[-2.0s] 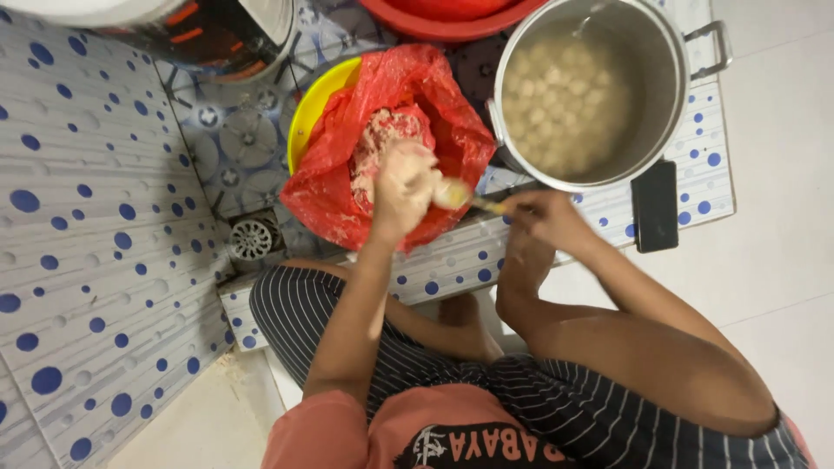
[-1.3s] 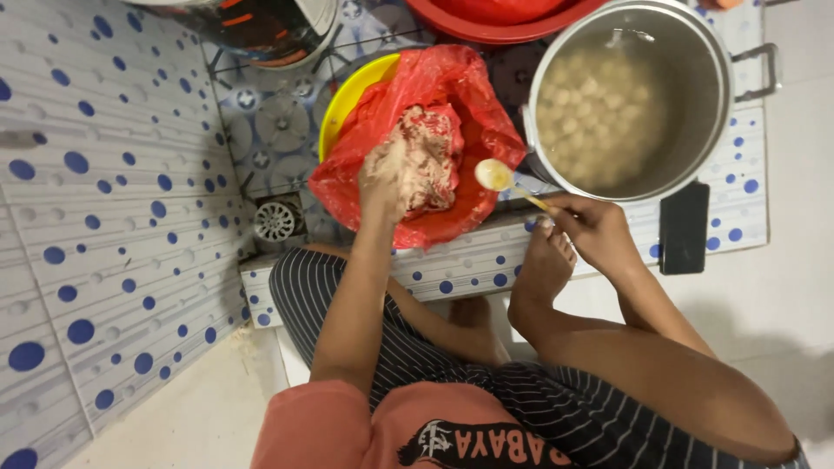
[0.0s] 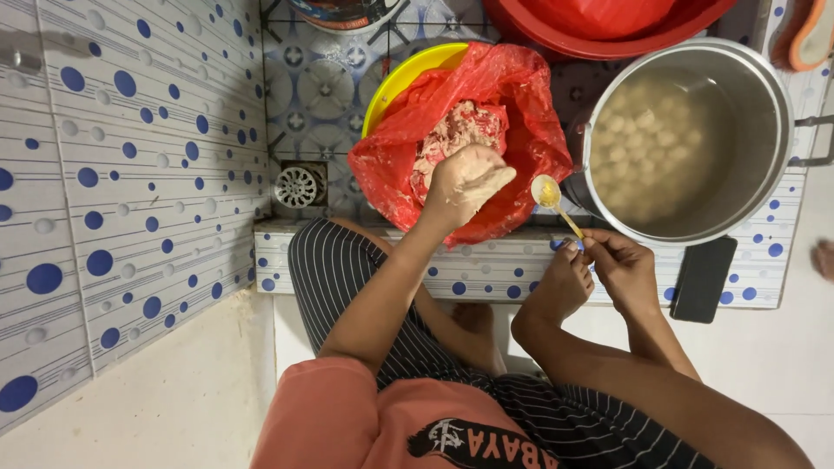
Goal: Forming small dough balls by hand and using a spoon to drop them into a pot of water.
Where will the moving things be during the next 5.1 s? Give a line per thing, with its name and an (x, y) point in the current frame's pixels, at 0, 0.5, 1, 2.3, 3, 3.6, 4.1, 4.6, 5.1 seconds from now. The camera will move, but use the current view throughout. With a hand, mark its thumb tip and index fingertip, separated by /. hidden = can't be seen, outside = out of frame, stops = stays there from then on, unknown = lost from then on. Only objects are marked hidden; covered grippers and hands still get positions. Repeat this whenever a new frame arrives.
gold metal spoon: (559, 210) (561, 211) (564, 165) (689, 193) (687, 198) (674, 197) (680, 199) (675, 196) (664, 205)
lump of pale dough: (463, 156) (460, 157) (466, 160) (462, 151) (472, 143) (480, 143) (493, 140) (467, 151) (471, 150)
small dough ball: (471, 168) (471, 168) (480, 173) (665, 184) hidden hidden hidden hidden hidden
left hand: (498, 166)/(496, 168) (491, 169)/(482, 172) (507, 188)/(503, 162) (458, 183)/(457, 149) (466, 163)/(497, 135) (502, 157)/(496, 113) (480, 152)/(499, 131) (469, 163)/(449, 142) (461, 174)/(487, 149)
right hand: (585, 239)/(583, 231) (585, 240)/(582, 230) (602, 209)/(597, 196) (709, 237)/(698, 212) (701, 238)/(697, 227) (690, 236)/(689, 225) (696, 237)/(693, 226) (690, 231)/(686, 221) (681, 240)/(676, 231)

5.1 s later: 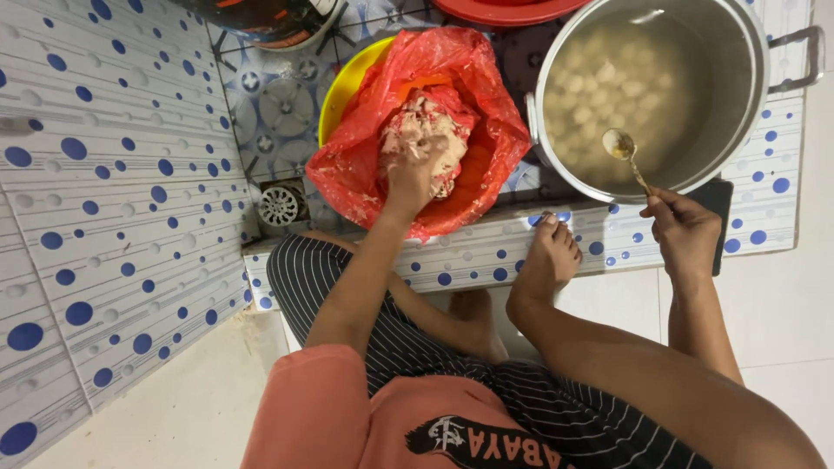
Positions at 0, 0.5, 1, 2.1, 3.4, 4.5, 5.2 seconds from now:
gold metal spoon: (631, 163) (619, 158) (625, 151) (612, 155) (603, 149) (587, 131) (447, 124)
lump of pale dough: (427, 141) (431, 146) (399, 127) (422, 142) (416, 157) (412, 152) (425, 153)
left hand: (423, 167)/(442, 137) (439, 155)/(429, 138) (386, 98)/(401, 87) (414, 168)/(409, 114) (448, 167)/(435, 138) (429, 136)/(434, 137) (461, 136)/(450, 142)
right hand: (653, 198)/(648, 189) (640, 195)/(637, 187) (643, 189)/(640, 179) (631, 192)/(627, 184) (623, 186)/(619, 179) (616, 175)/(613, 163) (504, 161)/(488, 153)

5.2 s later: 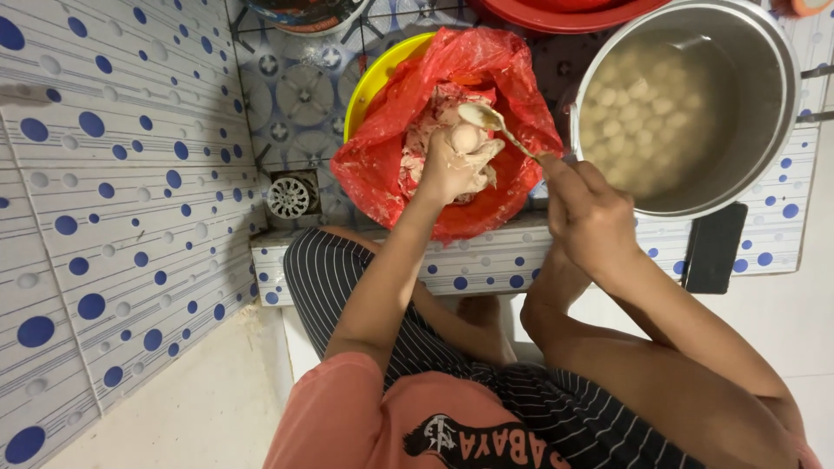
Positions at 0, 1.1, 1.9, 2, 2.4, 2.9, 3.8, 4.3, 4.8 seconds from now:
gold metal spoon: (503, 130) (661, 144) (696, 127) (657, 137) (629, 131) (625, 137) (639, 151) stops
lump of pale dough: (463, 156) (460, 137) (469, 156) (464, 161) stops
small dough ball: (464, 137) (651, 115) hidden hidden hidden hidden hidden hidden hidden
left hand: (501, 142)/(489, 146) (486, 174)/(476, 132) (461, 133)/(464, 141) (446, 126)/(463, 142) (450, 143)/(461, 151) (459, 139)/(459, 147) (478, 154)/(477, 137) (487, 173)/(485, 168) (488, 159)/(484, 119)
right hand: (560, 172)/(544, 163) (676, 175)/(674, 165) (708, 163)/(705, 155) (674, 165)/(673, 154) (656, 164)/(650, 154) (656, 161)/(648, 149) (668, 189)/(663, 176) stops

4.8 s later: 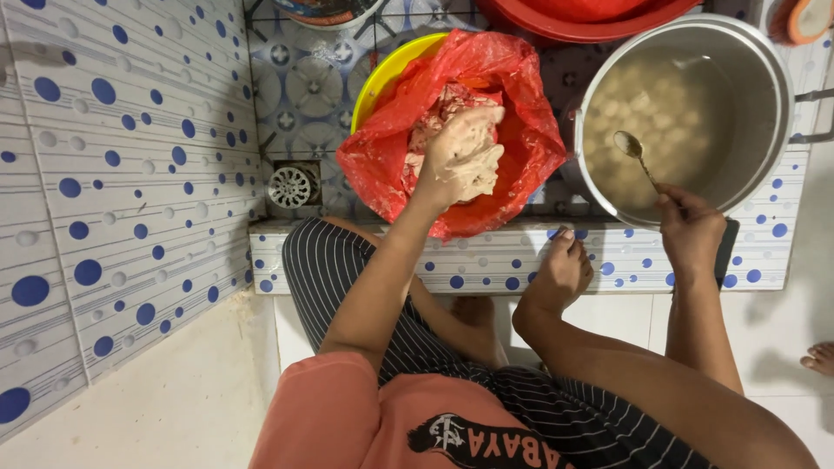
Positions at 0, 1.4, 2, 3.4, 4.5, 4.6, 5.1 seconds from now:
gold metal spoon: (640, 159) (645, 146) (605, 143) (508, 170) (690, 130) (677, 139) (662, 147)
lump of pale dough: (467, 156) (458, 156) (466, 151) (454, 144) (453, 153) (455, 155) (463, 164)
left hand: (496, 153)/(495, 113) (500, 151)/(494, 160) (518, 165)/(472, 161) (488, 157)/(486, 141) (452, 133)/(460, 129) (461, 137)/(451, 131) (459, 146)/(457, 139)
right hand: (665, 199)/(662, 188) (666, 186)/(664, 177) (634, 185)/(627, 179) (542, 195)/(536, 189) (686, 181)/(686, 166) (677, 188)/(674, 176) (665, 195)/(662, 182)

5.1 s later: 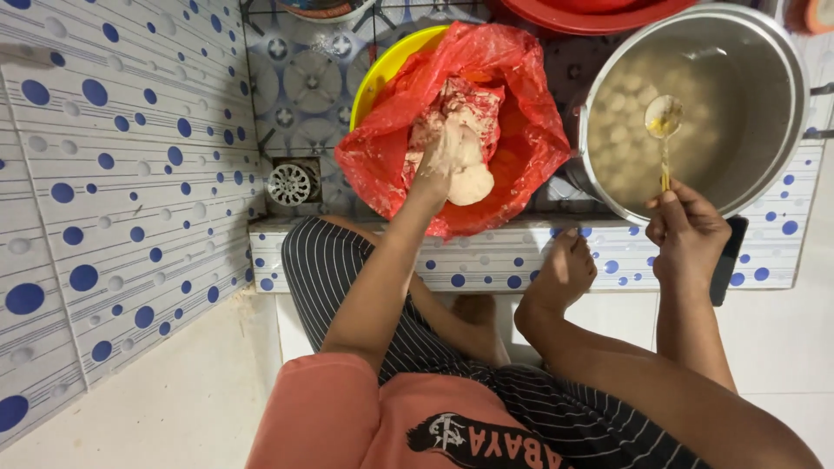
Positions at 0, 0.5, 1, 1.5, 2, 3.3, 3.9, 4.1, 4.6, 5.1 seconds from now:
gold metal spoon: (665, 141) (662, 139) (659, 140) (662, 139) (664, 134) (509, 158) (682, 102) (694, 84) (739, 113) (757, 136)
lump of pale dough: (460, 159) (461, 161) (465, 158) (463, 150) (462, 153) (457, 134) (457, 140) (458, 134) (457, 147) (460, 152)
small dough ball: hidden (462, 155) (466, 155) (469, 155) (472, 156) (486, 144) (678, 81) (670, 73) hidden hidden
left hand: (455, 140)/(454, 133) (487, 168)/(478, 161) (490, 179)/(499, 152) (486, 149)/(495, 137) (502, 166)/(478, 175) (499, 157)/(495, 149) (499, 183)/(477, 137) (450, 167)/(468, 143) (464, 157)/(461, 153) (468, 147)/(462, 139)
right hand: (667, 191)/(664, 177) (664, 191)/(661, 178) (662, 191)/(660, 180) (665, 191)/(662, 179) (667, 188)/(662, 175) (537, 187)/(532, 181) (687, 142)/(685, 136) (699, 127)/(687, 110) (728, 161)/(730, 143) (747, 183)/(743, 168)

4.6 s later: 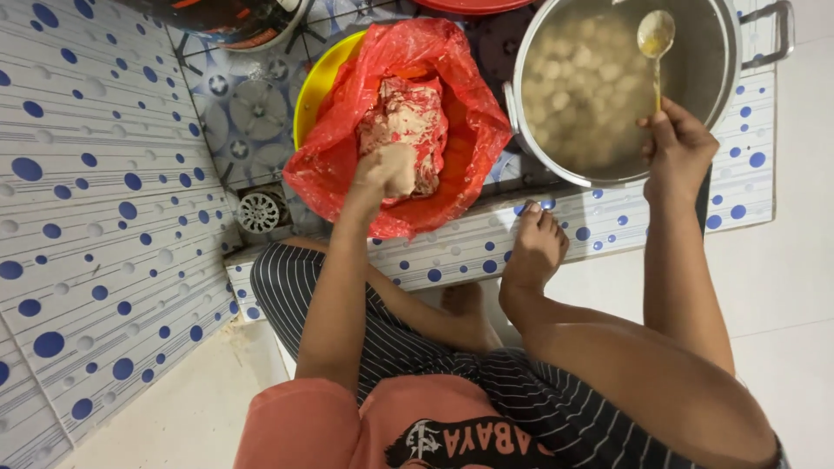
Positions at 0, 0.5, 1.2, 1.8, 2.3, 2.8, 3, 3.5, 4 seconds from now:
gold metal spoon: (657, 63) (676, 83) (637, 85) (595, 198) (639, 261) outside (770, 185) (496, 160) (452, 161)
lump of pale dough: (396, 150) (396, 155) (388, 154) (372, 189) (378, 194) (377, 250) (386, 204) (384, 187) (386, 177)
left hand: (403, 158)/(403, 154) (403, 149)/(395, 143) (387, 145)/(382, 129) (343, 141)/(368, 157) (399, 167)/(380, 145) (342, 196)/(372, 216) (418, 188)/(406, 171) (393, 165)/(401, 171) (419, 155)/(402, 172)
right hand: (656, 112)/(656, 94) (677, 131)/(672, 117) (640, 137)/(637, 125) (616, 257)/(606, 246) (754, 327)/(761, 328) outside (734, 277)/(741, 292) (528, 209)/(519, 196) (489, 207)/(479, 196)

